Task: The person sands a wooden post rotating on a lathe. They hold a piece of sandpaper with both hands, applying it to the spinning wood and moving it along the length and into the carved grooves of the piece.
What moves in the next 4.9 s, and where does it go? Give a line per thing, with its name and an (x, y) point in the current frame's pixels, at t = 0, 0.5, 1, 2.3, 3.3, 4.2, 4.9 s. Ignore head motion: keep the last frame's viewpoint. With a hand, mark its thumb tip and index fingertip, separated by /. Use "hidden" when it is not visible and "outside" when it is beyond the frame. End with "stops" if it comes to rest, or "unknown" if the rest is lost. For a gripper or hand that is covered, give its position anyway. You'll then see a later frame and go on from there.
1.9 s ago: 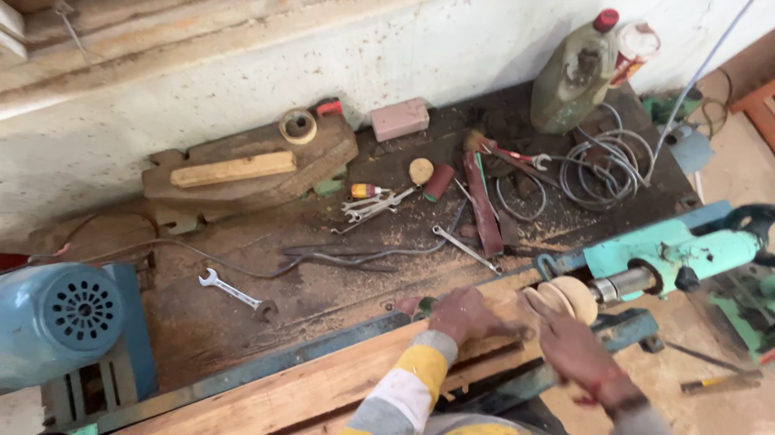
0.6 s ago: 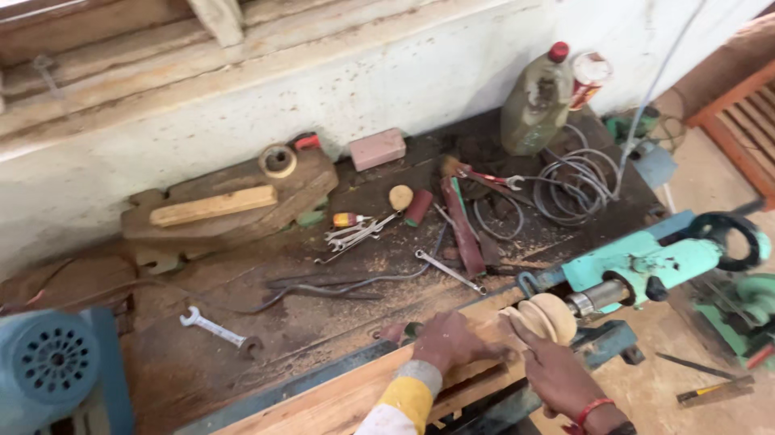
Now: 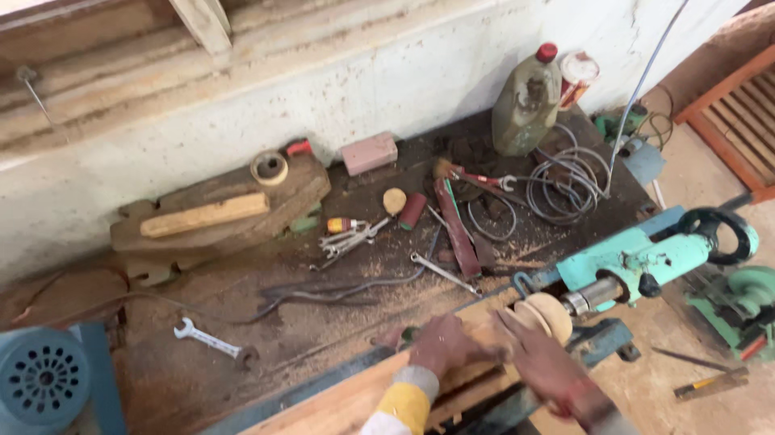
long wooden post with turned end: (333, 408) (333, 402) (342, 398) (308, 424) (317, 418) (312, 422) (317, 417)
small folded piece of sandpaper: (500, 319) (510, 318) (499, 313) (575, 302) (526, 296) (524, 300) (536, 301)
left hand: (505, 359)/(458, 334) (505, 356)/(455, 333) (504, 351)/(460, 337) (498, 355)/(459, 324) (510, 352)/(505, 322) (505, 347)/(503, 315) (508, 344)/(502, 328)
right hand: (503, 334)/(486, 300) (522, 342)/(506, 311) (511, 339)/(496, 310) (583, 328)/(571, 297) (544, 311)/(530, 302) (547, 312)/(527, 299) (556, 314)/(539, 302)

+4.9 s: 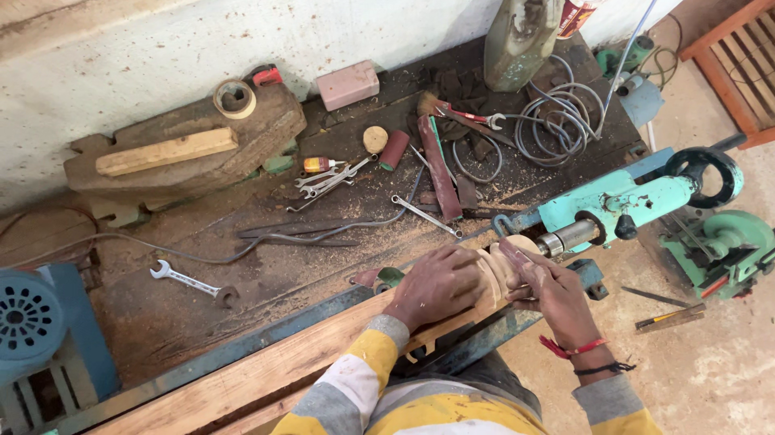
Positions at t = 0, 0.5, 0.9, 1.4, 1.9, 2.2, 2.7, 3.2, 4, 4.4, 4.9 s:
long wooden post with turned end: (285, 366) (287, 368) (283, 373) (281, 368) (278, 361) (276, 358) (275, 372) (271, 375) (280, 367) (279, 375) (290, 383)
small folded piece of sandpaper: (512, 251) (505, 259) (490, 260) (478, 274) (466, 250) (472, 248) (479, 287) (466, 253) (479, 271) (489, 280) (421, 286)
left hand: (480, 294)/(475, 279) (485, 324)/(471, 254) (470, 318)/(449, 244) (466, 315)/(424, 251) (466, 312)/(428, 253) (468, 313)/(429, 252) (471, 330)/(429, 265) (466, 323)/(428, 262) (476, 321)/(436, 257) (474, 326)/(440, 259) (413, 290)/(395, 249)
right hand: (530, 265)/(515, 253) (523, 271)/(509, 256) (504, 277)/(497, 256) (497, 302)/(479, 273) (480, 267)/(467, 246) (487, 273)/(475, 247) (498, 310)/(473, 275) (473, 272)/(461, 246) (489, 299)/(476, 262) (494, 303)/(487, 275) (454, 279)/(446, 278)

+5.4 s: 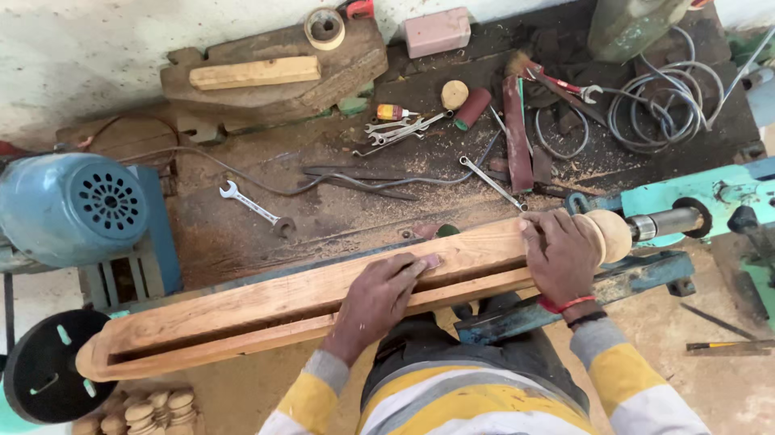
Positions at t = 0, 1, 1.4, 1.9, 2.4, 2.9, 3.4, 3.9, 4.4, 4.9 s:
long wooden post with turned end: (345, 300) (350, 301) (348, 299) (350, 299) (343, 300) (338, 305) (360, 299) (367, 300) stops
small folded piece of sandpaper: (426, 262) (411, 251) (418, 259) (406, 253) hidden hidden hidden hidden hidden hidden
left hand: (415, 284)/(425, 263) (403, 266)/(402, 259) (405, 284)/(426, 251) (396, 282)/(412, 258) (415, 297)/(429, 261) (465, 272)/(479, 244) (412, 317)/(442, 286) (459, 292)/(481, 259) (492, 283)/(517, 252) (494, 280)/(523, 254)
right hand: (525, 225)/(528, 220) (529, 220)/(531, 222) (535, 244)/(526, 224) (533, 244)/(525, 230) (524, 246)/(515, 230) (553, 200)/(565, 202) (591, 222)/(586, 218) (585, 204)/(597, 217) (590, 205)/(599, 218) (589, 204)/(593, 217)

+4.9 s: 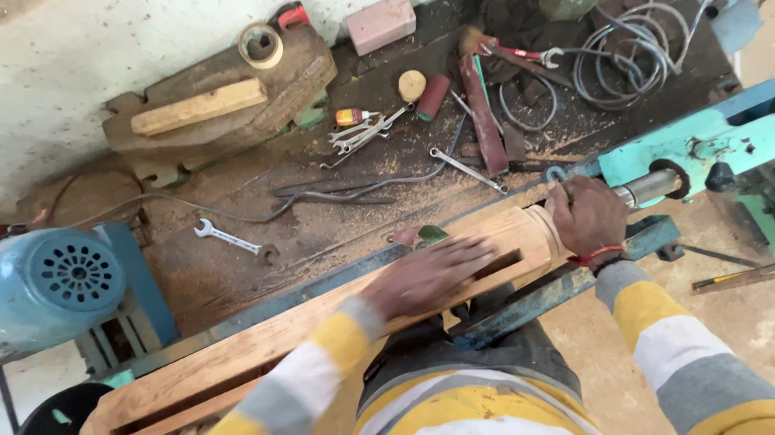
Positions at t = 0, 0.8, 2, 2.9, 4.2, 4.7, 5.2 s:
long wooden post with turned end: (345, 324) (342, 327) (354, 320) (340, 332) (365, 302) (362, 302) (354, 312)
left hand: (467, 285)/(491, 254) (410, 320)/(429, 287) (411, 319)/(426, 285) (516, 266)/(532, 235) (374, 310)/(378, 280) (410, 299)/(416, 283) (460, 285)/(480, 252)
right hand: (552, 188)/(560, 199) (557, 188)/(565, 199) (561, 185)/(568, 198) (553, 185)/(559, 197) (573, 174)/(565, 192) (564, 172)/(561, 190) (564, 175)/(565, 189)

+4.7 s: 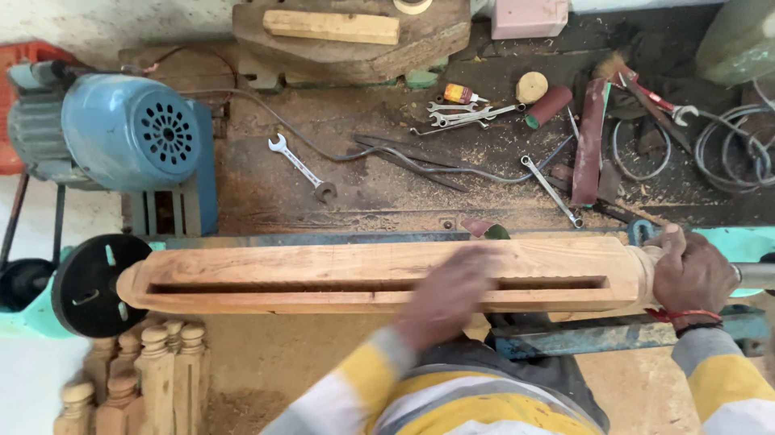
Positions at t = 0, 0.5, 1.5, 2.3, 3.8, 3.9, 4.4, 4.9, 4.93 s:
long wooden post with turned end: (406, 275) (395, 282) (400, 278) (390, 274) (397, 260) (398, 258) (390, 264) (385, 262) (386, 260)
left hand: (480, 291)/(490, 278) (528, 298)/(564, 275) (536, 277)/(560, 254) (515, 240)/(526, 227) (497, 227)/(492, 214) (498, 227)/(493, 218) (500, 230)/(496, 218) (500, 219)/(494, 221) (501, 216)/(494, 220)
right hand: (674, 232)/(657, 249) (672, 236)/(662, 250) (668, 230)/(662, 249) (615, 230)/(625, 231) (634, 205)/(641, 212) (636, 202)/(644, 217) (643, 223)/(620, 196) (593, 219)/(590, 200) (580, 231)/(580, 206)

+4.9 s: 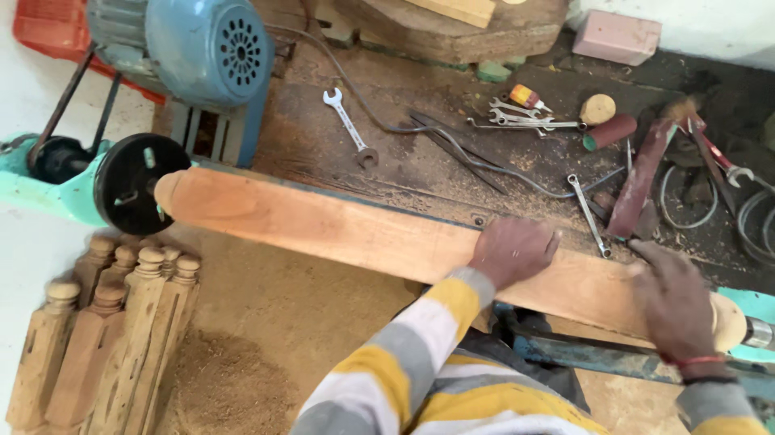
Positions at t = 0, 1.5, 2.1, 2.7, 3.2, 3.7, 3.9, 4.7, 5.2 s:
long wooden post with turned end: (421, 248) (411, 256) (411, 263) (419, 268) (413, 268) (416, 266) (412, 265) (412, 259) (434, 267)
small folded piece of sandpaper: (553, 243) (572, 222) (620, 282) (671, 312) (601, 321) (669, 291) (621, 306) (656, 285) (658, 327)
left hand: (556, 235)/(543, 237) (556, 227)/(542, 232) (516, 341)/(550, 260) (517, 332)/(534, 254) (550, 340)/(563, 255) (547, 339)/(560, 255) (548, 340)/(559, 257) (592, 350)/(598, 267) (604, 363)/(608, 275)
right hand: (632, 270)/(634, 246) (600, 246)/(608, 229) (648, 276)/(654, 273) (679, 320)/(686, 299) (598, 327)/(600, 318) (670, 286)/(674, 299) (620, 309)/(622, 310) (653, 279)/(662, 291) (656, 321)/(664, 328)

